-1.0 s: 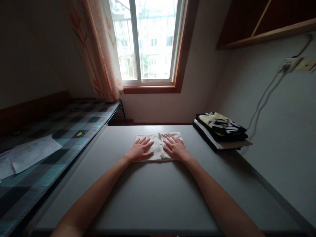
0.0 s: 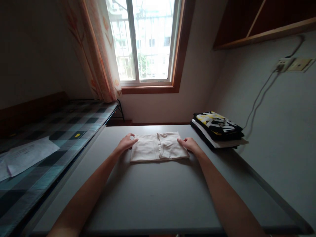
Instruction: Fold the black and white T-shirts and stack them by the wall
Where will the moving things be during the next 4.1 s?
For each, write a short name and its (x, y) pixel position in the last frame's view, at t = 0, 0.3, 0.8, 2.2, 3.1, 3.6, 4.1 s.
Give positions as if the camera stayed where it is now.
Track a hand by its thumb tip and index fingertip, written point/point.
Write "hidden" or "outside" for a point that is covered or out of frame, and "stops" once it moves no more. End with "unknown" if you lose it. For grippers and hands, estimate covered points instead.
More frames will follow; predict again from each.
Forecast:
cream white T-shirt: (159, 147) (159, 146) (167, 147) (147, 155) (142, 123) (155, 144) (164, 146)
left hand: (138, 140)/(135, 137) (139, 143)/(137, 135) (148, 145)/(149, 145) (142, 144)/(139, 138) (137, 131)/(137, 118) (159, 155)/(163, 146) (154, 151)/(157, 150)
right hand: (177, 140)/(182, 144) (178, 140)/(181, 140) (183, 133)/(185, 131) (157, 146)/(154, 146) (163, 138)/(163, 140) (165, 142)/(165, 140) (173, 138)/(173, 141)

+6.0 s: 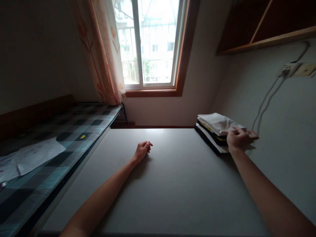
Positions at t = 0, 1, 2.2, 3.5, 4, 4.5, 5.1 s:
cream white T-shirt: (220, 123) (222, 123) (228, 123) (160, 147) (163, 147) (164, 146) (166, 148)
right hand: (233, 131)/(233, 127) (176, 151)/(178, 143) (206, 120)/(205, 118) (169, 131)/(169, 131) (159, 157)/(153, 149) (176, 142)/(177, 139) (179, 143)/(175, 139)

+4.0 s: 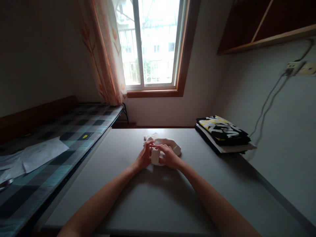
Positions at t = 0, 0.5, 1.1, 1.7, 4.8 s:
cream white T-shirt: (163, 146) (163, 146) (166, 148) (173, 150) (170, 151)
left hand: (157, 155)/(154, 143) (157, 154)/(157, 144) (156, 151)/(155, 152) (155, 151)/(154, 148) (145, 130)/(142, 132)
right hand: (158, 157)/(153, 149) (175, 142)/(176, 139) (178, 143)/(175, 138) (200, 132)/(202, 135) (194, 131)/(189, 134)

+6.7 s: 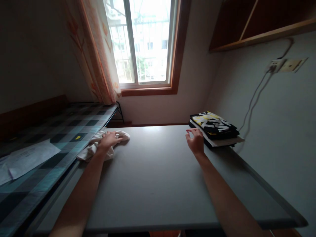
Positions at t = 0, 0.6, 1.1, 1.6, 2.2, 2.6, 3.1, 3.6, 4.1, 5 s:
black T-shirt with yellow and white print: (213, 123) (213, 122) (181, 125) (162, 147) (170, 146) (167, 140) (159, 144) (159, 144) (156, 141) (154, 154)
left hand: (124, 139)/(120, 135) (122, 140)/(118, 135) (129, 139)/(126, 135) (147, 148)/(145, 149) (158, 156)/(158, 155) (129, 131)/(129, 132) (149, 146)/(151, 145) (144, 144)/(146, 147) (122, 128)/(124, 126) (156, 155)/(157, 140)
right hand: (188, 133)/(185, 131) (207, 133)/(212, 126) (184, 130)/(186, 132) (161, 144)/(164, 152) (178, 139)/(179, 138) (198, 131)/(197, 130) (163, 148)/(161, 146) (165, 143)/(168, 136) (187, 131)/(190, 128) (159, 148)/(155, 144)

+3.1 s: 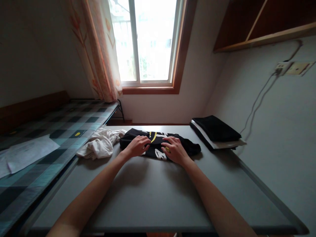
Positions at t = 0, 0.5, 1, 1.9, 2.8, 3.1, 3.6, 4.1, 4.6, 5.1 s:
black T-shirt with yellow and white print: (159, 144) (160, 144) (157, 140) (157, 154) (105, 140) (102, 140) (104, 142) stops
plain black T-shirt: (216, 128) (216, 128) (216, 128) (216, 128) (216, 127) (207, 127) (153, 149) (160, 153) (162, 149) (161, 150)
left hand: (149, 145)/(151, 145) (144, 143)/(146, 146) (123, 126)/(124, 124) (156, 154)/(157, 140) (127, 129)/(120, 126) (131, 129)/(128, 128) (147, 147)/(146, 143) (145, 153)/(160, 150) (138, 143)/(136, 145) (151, 155)/(151, 141)
right hand: (164, 148)/(161, 146) (166, 143)/(169, 136) (189, 132)/(191, 129) (160, 148)/(155, 144) (211, 137)/(214, 133) (205, 130)/(204, 130) (173, 134)/(170, 141) (164, 150)/(165, 141) (198, 137)/(198, 128) (171, 146)/(166, 137)

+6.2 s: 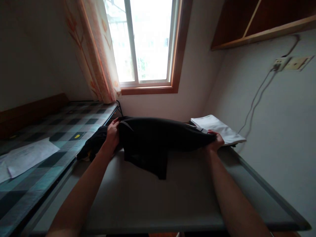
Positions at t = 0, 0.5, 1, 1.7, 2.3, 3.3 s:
plain black T-shirt: (156, 138) (155, 150) (160, 164) (116, 134) (110, 134) (109, 134)
bright white T-shirt: (219, 128) (219, 128) (219, 128) (217, 129) (206, 127) (154, 138)
left hand: (123, 122)/(122, 118) (134, 153)/(136, 139) (155, 158)/(159, 143) (124, 135)/(119, 126) (138, 128)/(137, 128) (137, 127)/(138, 126)

